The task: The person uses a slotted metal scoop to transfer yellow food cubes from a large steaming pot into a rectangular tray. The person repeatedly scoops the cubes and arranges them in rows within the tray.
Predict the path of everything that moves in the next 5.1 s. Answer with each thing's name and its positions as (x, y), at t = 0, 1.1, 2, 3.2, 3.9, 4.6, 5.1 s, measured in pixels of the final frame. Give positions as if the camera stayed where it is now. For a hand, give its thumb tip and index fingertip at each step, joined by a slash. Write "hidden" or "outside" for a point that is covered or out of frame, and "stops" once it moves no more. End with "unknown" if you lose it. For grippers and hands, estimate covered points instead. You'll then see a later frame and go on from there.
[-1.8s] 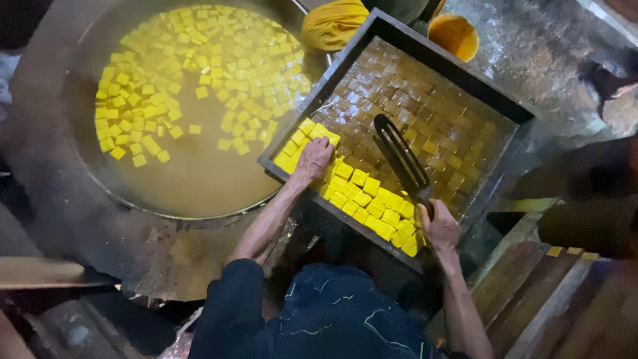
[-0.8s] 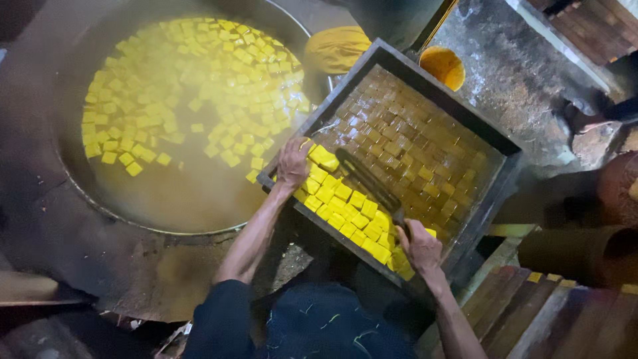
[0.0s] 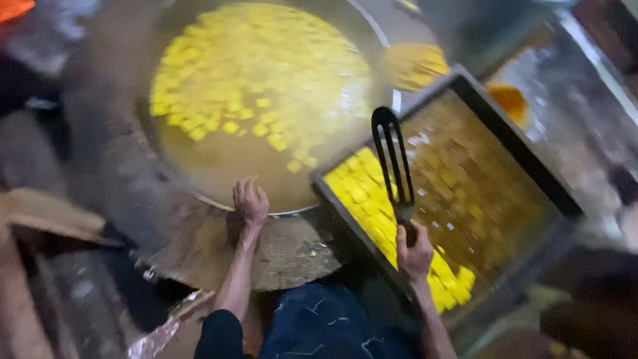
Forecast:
slotted metal scoop: (395, 167) (266, 125) (220, 106) (262, 71) (438, 241) (471, 265) (461, 227)
scoopful of yellow cubes: hidden hidden (209, 91) (259, 60) (440, 227) (426, 226) hidden
left hand: (260, 188)/(254, 176) (253, 203)/(241, 196) (250, 204)/(238, 196) (248, 214)/(232, 201) (310, 206)/(305, 195) (399, 211)/(405, 202) (315, 193)/(314, 189)
right hand: (398, 228)/(405, 224) (275, 136)/(285, 138) (246, 132)/(253, 134) (292, 118)/(293, 122) (461, 288)/(468, 284) (493, 323)/(504, 320) (470, 282)/(477, 277)

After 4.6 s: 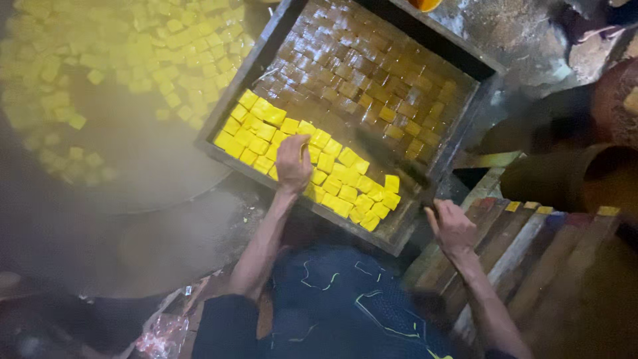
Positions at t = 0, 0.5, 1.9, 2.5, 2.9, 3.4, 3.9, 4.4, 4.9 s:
slotted metal scoop: (396, 167) (370, 135) (185, 76) (454, 176) (441, 177) (454, 186) (453, 188) (179, 142) (157, 84)
scoopful of yellow cubes: hidden hidden (157, 53) (449, 149) (425, 156) (406, 169) hidden hidden hidden
left hand: (304, 146)/(305, 135) (220, 163)/(218, 159) (184, 189)/(164, 184) (400, 190)/(404, 169) (382, 180)/(383, 167) (371, 160)/(374, 147) (367, 197)/(380, 181) (179, 186)/(159, 182) (185, 190)/(168, 187)
right hand: (427, 211)/(436, 204) (393, 185)/(398, 177) (240, 117)/(247, 114) (476, 221)/(481, 221) (467, 220)/(476, 217) (485, 225)/(493, 218) (478, 240)/(488, 239) (230, 167)/(238, 177) (193, 128)/(203, 132)

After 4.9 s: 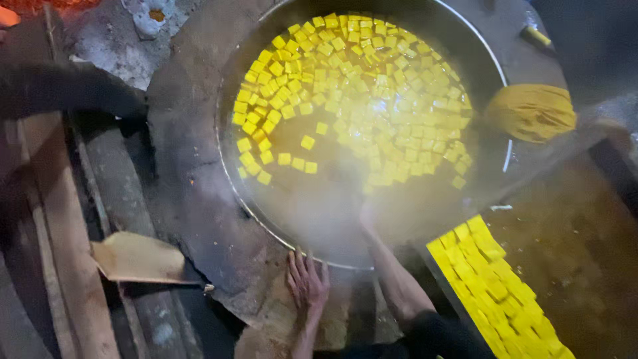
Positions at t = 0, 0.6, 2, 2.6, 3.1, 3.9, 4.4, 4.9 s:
slotted metal scoop: (362, 165) (371, 94) (588, 294) outside (623, 354) (331, 178) (317, 126) (364, 164)
scoopful of yellow cubes: hidden (375, 69) (502, 249) (469, 234) (469, 234) hidden hidden hidden
scoopful of yellow cubes: hidden hidden hidden hidden hidden hidden (319, 105) (365, 172)
left hand: (323, 264)/(307, 250) (323, 260)/(307, 247) (518, 280)/(530, 266) outside outside (310, 261)/(288, 250) (309, 257)/(288, 244) (308, 256)/(290, 243)
right hand: (349, 199)/(353, 204) (361, 146)/(363, 146) (584, 353)/(596, 353) outside outside (346, 206)/(350, 211) (318, 155)/(321, 161) (368, 197)/(371, 196)

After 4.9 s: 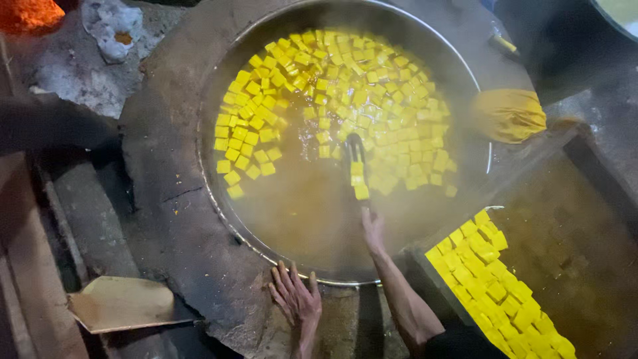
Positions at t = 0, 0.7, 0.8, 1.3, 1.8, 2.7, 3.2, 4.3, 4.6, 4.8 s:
slotted metal scoop: (358, 173) (378, 112) (392, 104) (368, 162) (334, 164) (510, 218) (552, 286) (554, 269) (335, 214) (321, 208)
scoopful of yellow cubes: (359, 181) (380, 108) (394, 97) (368, 156) (333, 158) (508, 209) (525, 282) hidden hidden hidden
left hand: (311, 273)/(290, 261) (306, 266)/(286, 255) (306, 264)/(287, 253) (309, 275)/(286, 264) (310, 271)/(287, 260) (346, 257)/(328, 242) (480, 270)/(468, 248) (345, 266)/(342, 250) (320, 275)/(303, 261) (320, 274)/(302, 261)
right hand: (364, 206)/(366, 204) (366, 142)/(368, 146) (377, 144)/(379, 149) (367, 198)/(373, 199) (338, 183)/(343, 187) (538, 281)/(538, 271) (575, 344)/(586, 337) (558, 338)/(563, 328) (371, 254)/(371, 256) (340, 233)/(344, 236)

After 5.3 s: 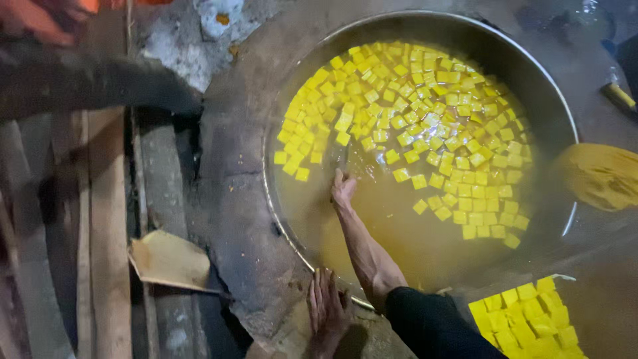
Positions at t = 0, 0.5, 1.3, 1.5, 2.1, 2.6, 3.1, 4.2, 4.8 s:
slotted metal scoop: (341, 148) (401, 185) (441, 133) (511, 234) outside outside outside outside (363, 209)
scoopful of yellow cubes: (344, 125) (402, 179) (430, 109) (500, 213) outside outside hidden hidden hidden
left hand: (345, 291)/(327, 269) (350, 293)/(333, 272) (345, 287)/(324, 268) (348, 296)/(333, 277) outside/(534, 358) outside outside outside (342, 298)/(322, 280)
right hand: (336, 167)/(336, 173) (404, 223)/(403, 230) (451, 200)/(450, 197) (539, 318)/(539, 311) outside outside outside outside (381, 231)/(394, 234)

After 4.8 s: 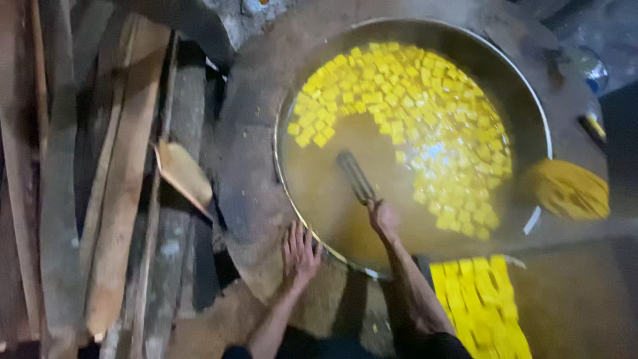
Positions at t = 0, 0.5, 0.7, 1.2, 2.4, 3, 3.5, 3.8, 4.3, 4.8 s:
slotted metal scoop: (357, 179) (331, 142) (353, 159) (396, 189) (545, 306) (531, 310) (579, 259) (404, 170) (408, 166) (392, 152)
scoopful of yellow cubes: hidden hidden (352, 147) (394, 197) (548, 290) (514, 288) hidden hidden hidden hidden
left hand: (322, 243)/(308, 225) (320, 246)/(308, 227) (322, 244)/(310, 227) (323, 246)/(310, 226) (451, 297)/(455, 273) (451, 291)/(451, 271) (448, 298)/(444, 274) (366, 241)/(359, 222) (347, 235)/(338, 221) (352, 228)/(343, 215)
right hand: (368, 202)/(378, 208) (341, 165)/(349, 164) (362, 196)/(365, 199) (385, 222)/(386, 222) outside outside (529, 324)/(537, 320) (399, 221)/(390, 227) (407, 177)/(410, 185) (388, 188)/(387, 195)

